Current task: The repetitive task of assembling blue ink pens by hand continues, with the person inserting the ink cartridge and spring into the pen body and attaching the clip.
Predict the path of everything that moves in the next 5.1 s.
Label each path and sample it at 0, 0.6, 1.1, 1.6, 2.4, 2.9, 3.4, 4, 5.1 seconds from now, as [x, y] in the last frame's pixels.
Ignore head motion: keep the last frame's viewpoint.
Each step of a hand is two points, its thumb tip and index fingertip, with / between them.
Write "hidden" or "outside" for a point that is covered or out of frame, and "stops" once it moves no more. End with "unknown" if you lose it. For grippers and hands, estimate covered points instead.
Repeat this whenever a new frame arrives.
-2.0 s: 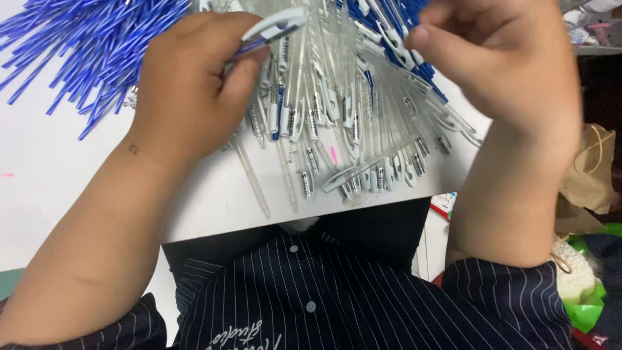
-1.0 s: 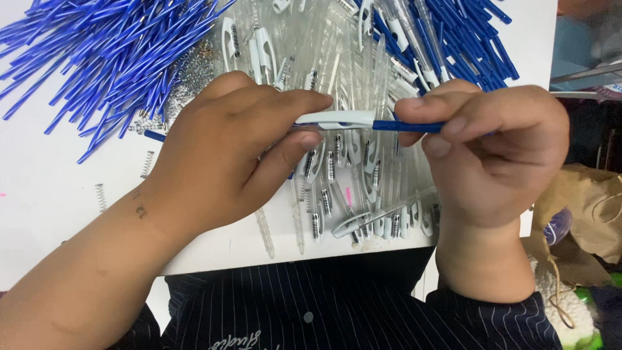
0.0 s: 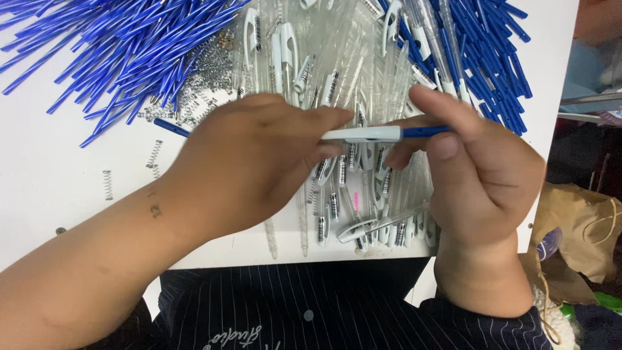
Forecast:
clear pen barrel with white clip: hidden hidden hidden hidden hidden [393, 69] [404, 80] [399, 87] [400, 107]
left hand: [333, 154]/[353, 128] [336, 152]/[350, 93] unknown
right hand: [418, 151]/[412, 112] [395, 145]/[409, 83] [454, 100]/[478, 48] [426, 99]/[420, 86] [505, 91]/[456, 125] [389, 112]/[405, 128] [394, 114]/[419, 76] [391, 112]/[426, 71] [439, 85]/[456, 57]

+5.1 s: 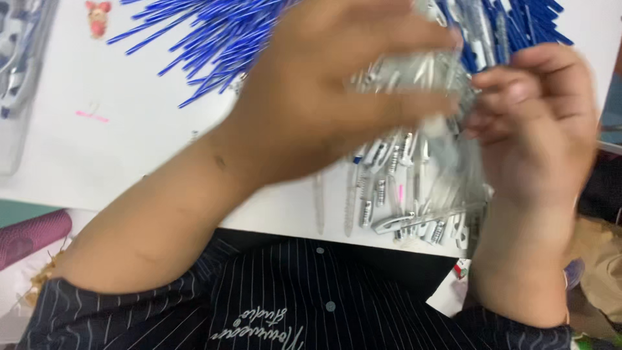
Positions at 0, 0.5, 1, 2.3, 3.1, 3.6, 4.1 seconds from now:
clear pen barrel with white clip: [465, 102] [429, 50] outside hidden outside outside outside
right hand: [507, 83]/[522, 63] [277, 146]/[249, 145] [331, 116]/[323, 107] [292, 35]/[267, 32] outside unknown

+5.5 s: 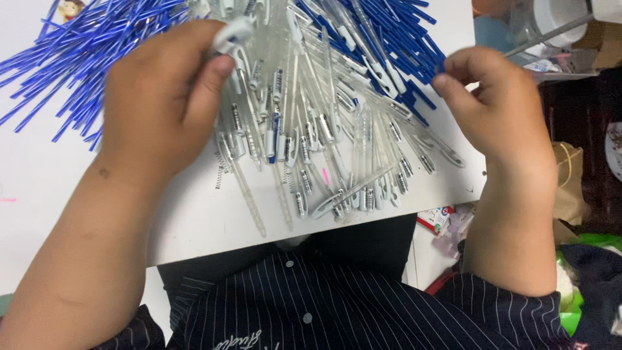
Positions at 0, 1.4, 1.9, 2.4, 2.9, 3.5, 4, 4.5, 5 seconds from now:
clear pen barrel with white clip: [227, 39] [285, 107] [271, 91] [283, 110] [273, 105] [269, 98] [263, 105] [268, 107] [267, 92]
dark blue pen plunger: hidden [380, 85] [326, 89] [319, 103] [331, 86] [310, 82] [322, 82] [323, 88] [314, 75]
left hand: [224, 63]/[231, 44] [276, 119]/[289, 95] [264, 103]/[275, 82] [277, 122]/[285, 104] [274, 121]/[283, 96] [272, 114]/[273, 78] [275, 119]/[276, 77] [274, 122]/[269, 103] [266, 112]/[255, 85]
right hand: [441, 79]/[441, 74] [364, 92]/[351, 86] [339, 82]/[331, 83] [322, 99]/[319, 93] [350, 74]/[351, 70] [312, 109]/[309, 63] [329, 80]/[332, 75] [325, 90]/[328, 79] [357, 93]/[354, 68]

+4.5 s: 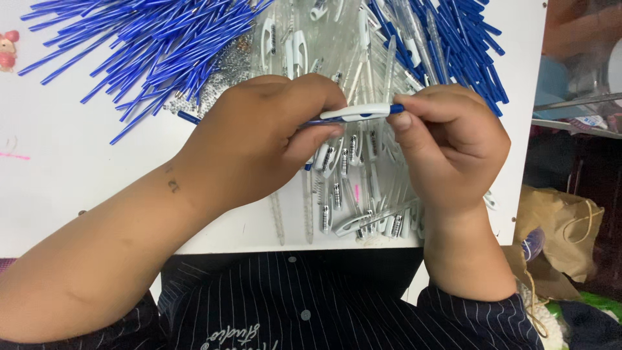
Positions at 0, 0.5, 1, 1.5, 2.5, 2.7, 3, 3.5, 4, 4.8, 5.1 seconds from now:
clear pen barrel with white clip: [330, 117] [343, 104] hidden hidden hidden hidden hidden hidden hidden hidden hidden
dark blue pen plunger: [395, 109] [402, 99] hidden hidden hidden hidden hidden hidden hidden hidden hidden
clear pen barrel with white clip: hidden hidden hidden [476, 181] [230, 100] [35, 37] outside [191, 16] [212, 44] [225, 73] [187, 21]
left hand: [333, 133]/[332, 113] [336, 126]/[332, 94] unknown
right hand: [397, 112]/[403, 100] [430, 122]/[442, 98] unknown

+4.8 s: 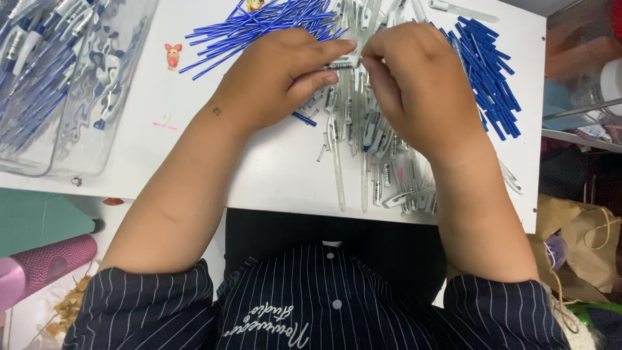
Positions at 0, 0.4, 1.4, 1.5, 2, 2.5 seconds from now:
clear pen barrel with white clip: [335, 65] [322, 31] [314, 19] [316, 24] [324, 35] [323, 33]
thin blue ink cartridge: hidden hidden [384, 13] outside [405, 9] hidden
left hand: [331, 77]/[350, 45] [317, 49]/[331, 14] [309, 31]/outside [313, 36]/outside [320, 46]/[337, 12] [318, 46]/[334, 10]
right hand: [373, 61]/[372, 62] [350, 29]/[352, 33] [399, 10]/[396, 7] outside outside [355, 50]/[364, 26]

